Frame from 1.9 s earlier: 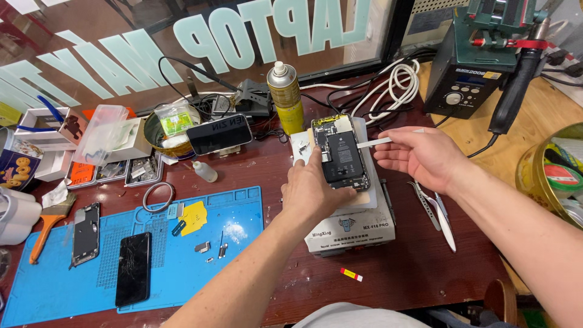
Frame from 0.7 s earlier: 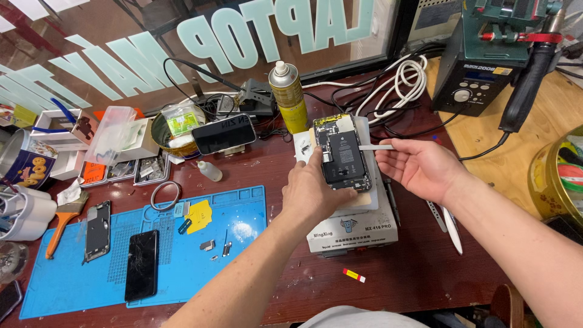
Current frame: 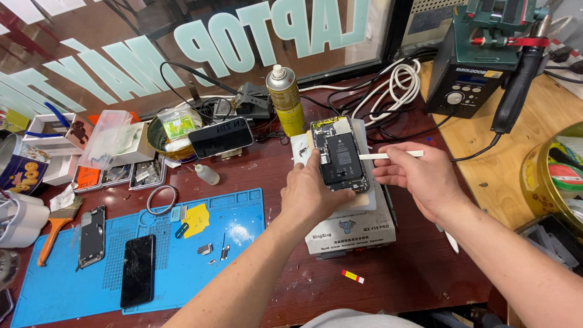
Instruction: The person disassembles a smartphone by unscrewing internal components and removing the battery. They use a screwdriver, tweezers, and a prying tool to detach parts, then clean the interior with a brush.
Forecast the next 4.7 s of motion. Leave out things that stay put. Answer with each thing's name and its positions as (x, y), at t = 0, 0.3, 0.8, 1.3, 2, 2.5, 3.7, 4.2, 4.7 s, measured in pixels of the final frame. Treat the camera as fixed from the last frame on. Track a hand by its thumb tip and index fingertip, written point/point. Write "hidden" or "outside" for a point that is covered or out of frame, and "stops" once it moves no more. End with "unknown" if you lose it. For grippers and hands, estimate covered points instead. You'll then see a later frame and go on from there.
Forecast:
thin metal prying tool: (390, 156) (385, 159) (391, 158) (387, 168) (394, 170) stops
left hand: (352, 200)/(312, 150) (353, 201)/(313, 151) (353, 201)/(313, 151) (354, 202)/(312, 152) (354, 201)/(313, 151) (354, 202)/(313, 150) (362, 173)/(327, 149) (357, 163)/(319, 128) (360, 161)/(323, 130)
right hand: (393, 150)/(383, 152) (399, 152)/(386, 155) (399, 151)/(386, 154) (401, 162)/(390, 163) (399, 165)/(388, 166) (399, 166)/(387, 167) (401, 167)/(396, 163) stops

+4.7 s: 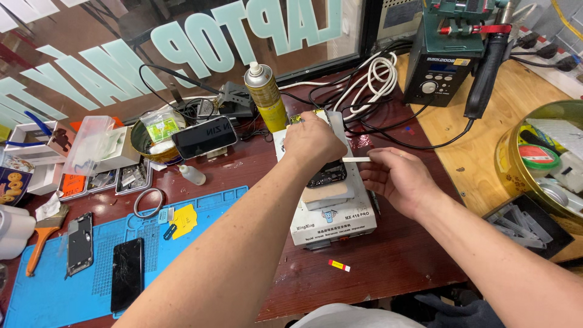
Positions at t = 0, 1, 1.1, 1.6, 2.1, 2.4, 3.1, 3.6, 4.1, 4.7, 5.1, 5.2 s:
thin metal prying tool: (366, 159) (366, 158) (367, 158) (366, 157) (366, 156) (366, 156) (366, 157) (363, 146) (358, 139) (352, 130) (357, 130) (366, 124)
black phone battery: hidden (327, 167) (328, 166) (325, 164) (313, 162) (305, 159) hidden hidden (313, 142) (318, 144) (319, 140) (324, 131)
left hand: (336, 150)/(300, 123) (337, 154)/(302, 126) (337, 153)/(303, 126) (340, 150)/(305, 124) (332, 142)/(300, 128) (322, 140)/(304, 150) (309, 137)/(297, 145) (310, 136)/(299, 144) (313, 135)/(296, 143) (322, 187)/(282, 140) (324, 189)/(293, 151) (324, 189)/(291, 150)
right hand: (376, 154)/(370, 153) (341, 169)/(343, 169) (341, 168)/(345, 169) (340, 167)/(347, 169) (340, 167)/(346, 168) (340, 168)/(344, 168) (339, 168)/(345, 168) (341, 157)/(347, 147) (335, 143)/(328, 129) (324, 137)/(332, 141) (330, 134)/(336, 140) (339, 128)/(343, 132)

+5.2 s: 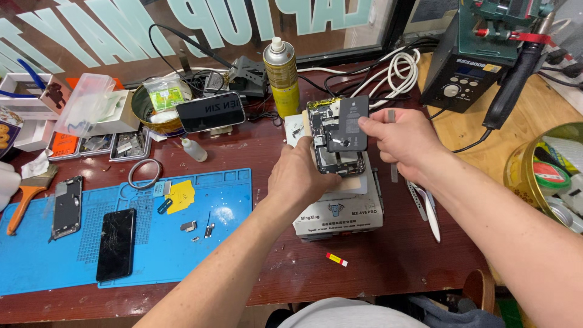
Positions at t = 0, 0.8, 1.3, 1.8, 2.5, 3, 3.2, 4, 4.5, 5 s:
thin metal prying tool: (392, 123) (403, 121) (410, 133) hidden hidden hidden hidden (300, 115) (292, 116) (260, 147)
black phone battery: (350, 124) (364, 88) (362, 93) (287, 172) (285, 176) (284, 167) (266, 156) (239, 145) (243, 162) (210, 193)
left hand: (339, 185)/(308, 139) (341, 180)/(309, 136) (313, 150)/(318, 166) (278, 165)/(285, 158) (282, 174)/(286, 166) (277, 163)/(281, 154) (257, 149)/(258, 145) (228, 144)/(232, 133) (232, 160)/(234, 153) (201, 195)/(206, 186)
right hand: (362, 124)/(365, 128) (377, 89)/(379, 94) (377, 101)/(381, 100) (319, 165)/(307, 144) (304, 161)/(301, 150) (316, 151)/(317, 146) (320, 152)/(321, 150) (269, 127)/(268, 130) (259, 125)/(263, 139) (235, 163)/(238, 170)

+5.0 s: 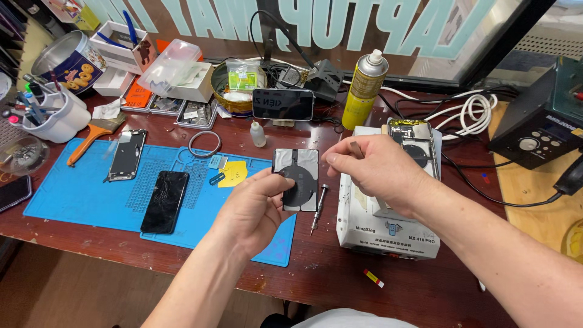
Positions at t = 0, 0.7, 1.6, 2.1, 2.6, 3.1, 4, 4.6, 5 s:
thin metal prying tool: (356, 150) (407, 156) (430, 170) (432, 171) (438, 173) (439, 181) (476, 211) outside outside
black phone battery: (296, 179) (343, 171) (368, 151) (366, 157) (380, 150) (382, 156) (410, 148) (444, 157) (492, 159)
white and purple toothbrush: (481, 284) (481, 284) (481, 284) (481, 284) (481, 284) (481, 284) (481, 284) (485, 253) (542, 219)
left hand: (289, 179)/(293, 172) (322, 160)/(334, 162) (326, 155)/(317, 141) (352, 155)/(336, 136) (279, 148)/(279, 143) (290, 179)/(292, 172) (410, 152)/(407, 153) (436, 160)/(436, 163) (482, 162)/(481, 163)
right hand: (330, 158)/(325, 166) (367, 156)/(364, 163) (391, 140)/(384, 144) (390, 147)/(384, 148) (404, 141)/(404, 147) (407, 150)/(405, 154) (494, 147)/(471, 154) (470, 248)/(475, 239) (520, 220)/(525, 219)

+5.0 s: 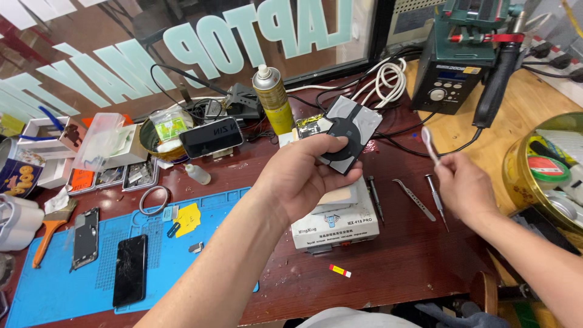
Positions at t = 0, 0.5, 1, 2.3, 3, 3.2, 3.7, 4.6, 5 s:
black phone battery: (348, 134) (377, 130) (371, 125) (361, 115) (352, 110) (386, 143) (386, 150) (223, 180) (240, 168)
white and purple toothbrush: (437, 162) (435, 102) (434, 149) (423, 129) (439, 74) (412, 128) (414, 142) (394, 147) (406, 149)
left hand: (339, 141)/(344, 140) (371, 135)/(376, 137) (367, 128)/(370, 130) (352, 121)/(359, 125) (350, 119)/(357, 119) (383, 145)/(392, 147) (381, 154)/(389, 155) (222, 182)/(218, 184) (240, 168)/(239, 172)
right hand: (436, 165)/(442, 163) (453, 109)/(449, 104) (470, 142)/(464, 137) (435, 142)/(428, 142) (412, 109)/(422, 109) (403, 151)/(404, 138) (407, 156)/(421, 154) (377, 158)/(379, 162) (387, 161)/(386, 164)

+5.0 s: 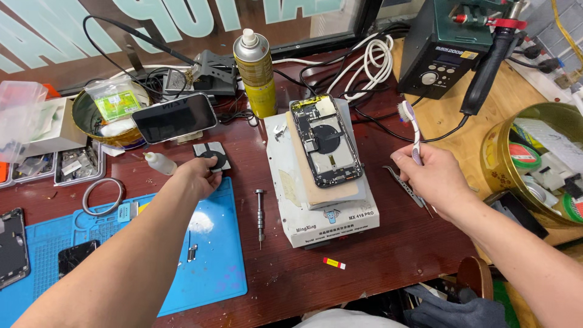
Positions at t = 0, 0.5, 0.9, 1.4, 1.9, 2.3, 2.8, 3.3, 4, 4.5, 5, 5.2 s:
black phone battery: (212, 157) (214, 156) (144, 189) (32, 222) (22, 227) (63, 208) stops
opened blue smartphone body: (326, 140) (326, 140) (326, 140) (326, 140) (326, 140) (326, 140) (326, 140) (357, 136) (378, 89) (502, 13) (479, 44) (473, 25)
white and purple toothbrush: (416, 146) (411, 145) (391, 86) (116, 171) (118, 169) (160, 135) (398, 123) (404, 135) (450, 122) (545, 133) (530, 142) (522, 143)
left hand: (215, 158)/(215, 163) (215, 155)/(213, 162) (143, 194)/(147, 196) (21, 230)/(28, 236) (2, 237)/(9, 244) (28, 190)/(65, 183) (298, 170)/(302, 162) (351, 164)/(343, 153) (363, 53)/(411, 80) (533, 29)/(494, 35) (497, 80)/(473, 27) (495, 59)/(459, 14)
right hand: (396, 158)/(393, 161) (391, 157)/(389, 161) (359, 97)/(366, 100) (114, 201)/(114, 195) (116, 199)/(116, 196) (153, 175)/(152, 168) (380, 144)/(380, 147) (389, 156)/(392, 158) (418, 128)/(416, 130) (560, 114)/(511, 123) (539, 124)/(497, 132) (530, 128)/(492, 136)

